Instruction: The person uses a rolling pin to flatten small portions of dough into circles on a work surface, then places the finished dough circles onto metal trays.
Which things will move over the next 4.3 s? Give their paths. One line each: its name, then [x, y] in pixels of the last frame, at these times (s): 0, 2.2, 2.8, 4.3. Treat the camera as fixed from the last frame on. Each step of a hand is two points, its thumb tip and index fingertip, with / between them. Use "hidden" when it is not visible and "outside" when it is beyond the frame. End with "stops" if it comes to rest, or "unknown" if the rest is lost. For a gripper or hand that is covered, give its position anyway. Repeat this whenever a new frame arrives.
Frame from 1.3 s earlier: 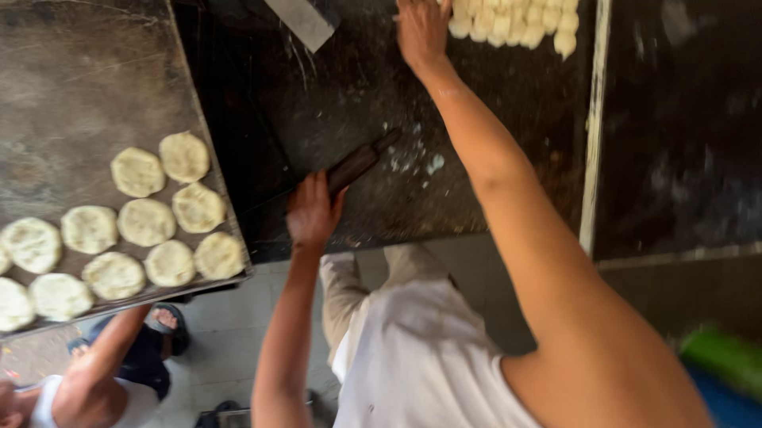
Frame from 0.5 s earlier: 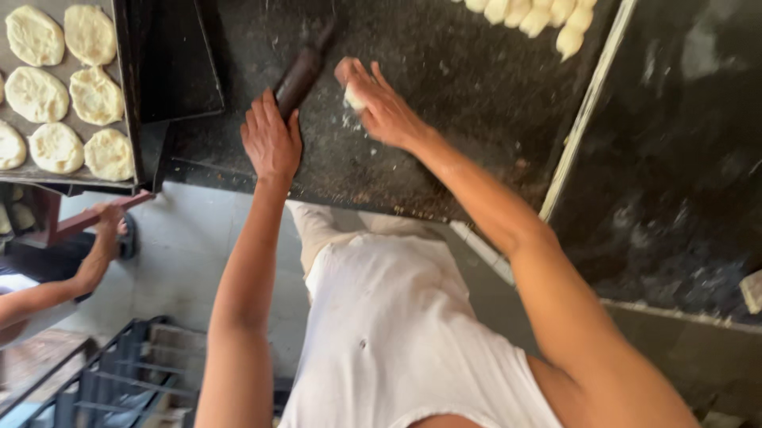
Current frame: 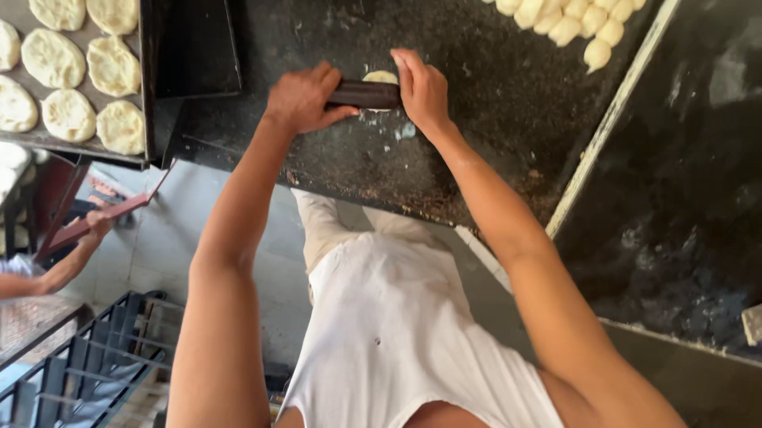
dark wooden rolling pin: [361, 94] [333, 62] [330, 60] [306, 129]
pale dough piece: hidden outside [373, 91] [32, 48]
left hand: [356, 111]/[334, 79] [323, 90]/[301, 62] [321, 89]/[299, 56] [311, 141]/[291, 114]
right hand: [406, 53]/[403, 43] outside [381, 101]/[364, 72] [22, 46]/[7, 33]

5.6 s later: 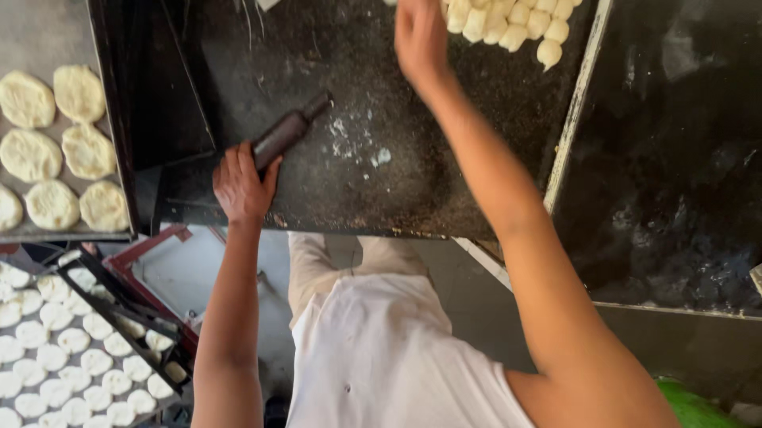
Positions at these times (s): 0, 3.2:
dark wooden rolling pin: [279, 138] [287, 159]
pale dough piece: [389, 2] outside

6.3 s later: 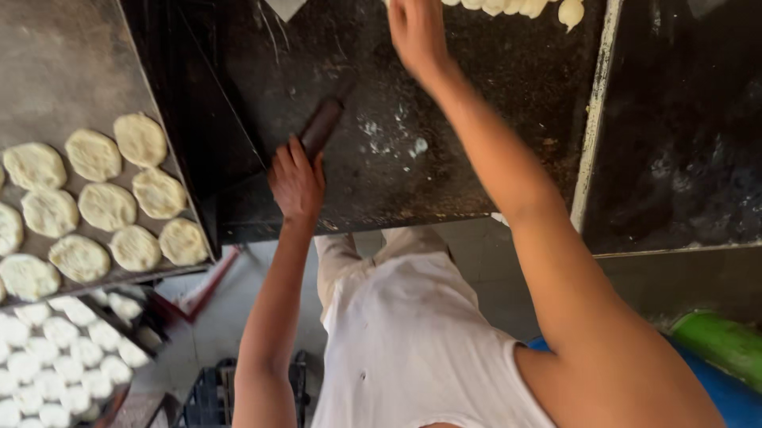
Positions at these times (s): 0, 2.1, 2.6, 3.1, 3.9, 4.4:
dark wooden rolling pin: [318, 130] [320, 168] [319, 146] [319, 121] [313, 125] [319, 132]
pale dough piece: [388, 2] hidden outside hidden hidden hidden
pale dough piece: hidden outside [328, 18] [352, 56] [348, 126] [369, 153]
left hand: [320, 154]/[292, 134] [329, 183]/[310, 159] [324, 187]/[310, 164] [319, 151]/[290, 131] stops

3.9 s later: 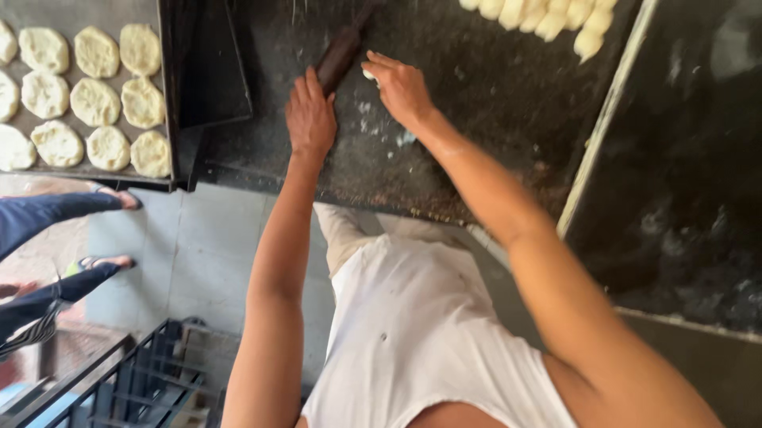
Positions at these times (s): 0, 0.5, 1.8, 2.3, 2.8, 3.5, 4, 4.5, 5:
dark wooden rolling pin: [336, 62] [338, 68] [314, 125] [318, 117] [322, 110] [312, 96] [347, 106] [309, 110] [310, 128]
pale dough piece: [369, 73] [380, 97] [129, 7] [132, 23] stops
pale dough piece: hidden hidden hidden hidden hidden [365, 101] [365, 120] [370, 115] [89, 24]
left hand: [332, 97]/[308, 68] [334, 93]/[308, 64] [319, 137]/[298, 113] [312, 145]/[296, 119] [318, 128]/[293, 106] [311, 122]/[282, 101] [347, 120]/[317, 105] [310, 128]/[283, 113] [318, 141]/[299, 118]
right hand: [378, 88]/[366, 64] [349, 138]/[361, 87] [132, 8]/[142, 22] [217, 71]/[220, 60] unknown

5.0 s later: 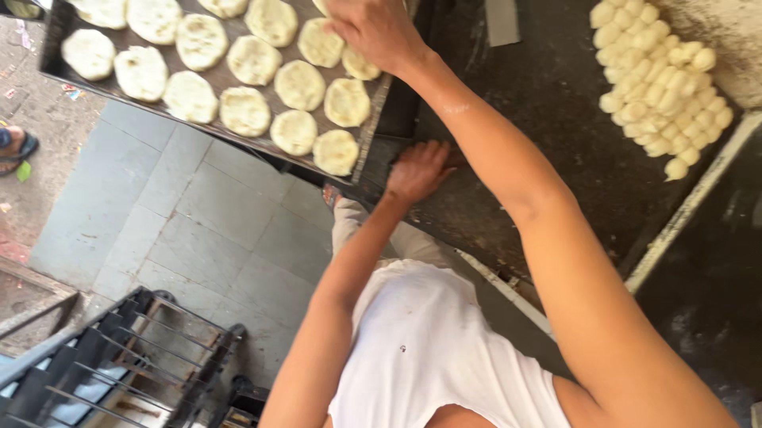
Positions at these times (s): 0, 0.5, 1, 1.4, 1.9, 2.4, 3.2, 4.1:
dark wooden rolling pin: [450, 156] [463, 148] [475, 141] [462, 136] [463, 149] [489, 176] hidden [472, 174]
pale dough piece: [324, 6] [303, 7] stops
pale dough piece: hidden hidden hidden [517, 130] [508, 169] [499, 163] stops
left hand: [452, 170]/[444, 144] [433, 171]/[429, 153] [467, 157]/[454, 134] [453, 159]/[440, 137] [459, 165]/[440, 144] [478, 184]/[468, 151] [439, 188]/[432, 170] [464, 189]/[454, 168]
right hand: [328, 11]/[331, 13] [438, 65]/[438, 43] [601, 140]/[599, 144] [524, 140]/[519, 122] [475, 196]/[494, 170] [528, 151]/[528, 142] [302, 14]/[309, 9] [605, 121]/[604, 129]

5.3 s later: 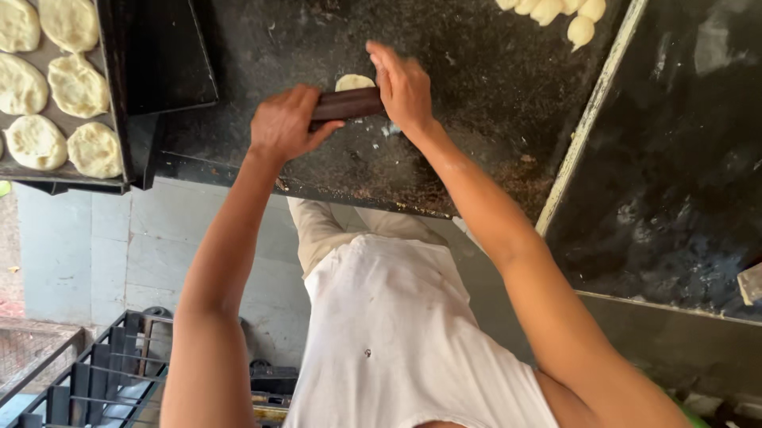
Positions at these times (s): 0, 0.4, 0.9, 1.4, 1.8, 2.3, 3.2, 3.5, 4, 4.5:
dark wooden rolling pin: [346, 105] [348, 126] [320, 119] [305, 119] [293, 118] [307, 127] [293, 111] [291, 108] [294, 110] [337, 124]
pale dough piece: [355, 88] [355, 88] [177, 101] outside hidden hidden outside outside hidden hidden
pale dough piece: hidden hidden hidden hidden hidden hidden [362, 97] [357, 77] [353, 119] [348, 140]
left hand: [337, 118]/[309, 93] [340, 142]/[323, 104] [314, 139]/[295, 117] [309, 154]/[298, 134] [288, 136]/[264, 112] [303, 142]/[277, 120] [294, 136]/[265, 118] [294, 133]/[262, 114] [297, 125]/[265, 107] [334, 135]/[307, 100]
right hand: [379, 63]/[373, 47] [394, 75]/[395, 54] [193, 84]/[182, 72] outside [442, 51]/[441, 51] [539, 15]/[549, 20] [364, 112]/[357, 90] [367, 88]/[353, 68] [326, 146]/[337, 102] [372, 89]/[368, 76]

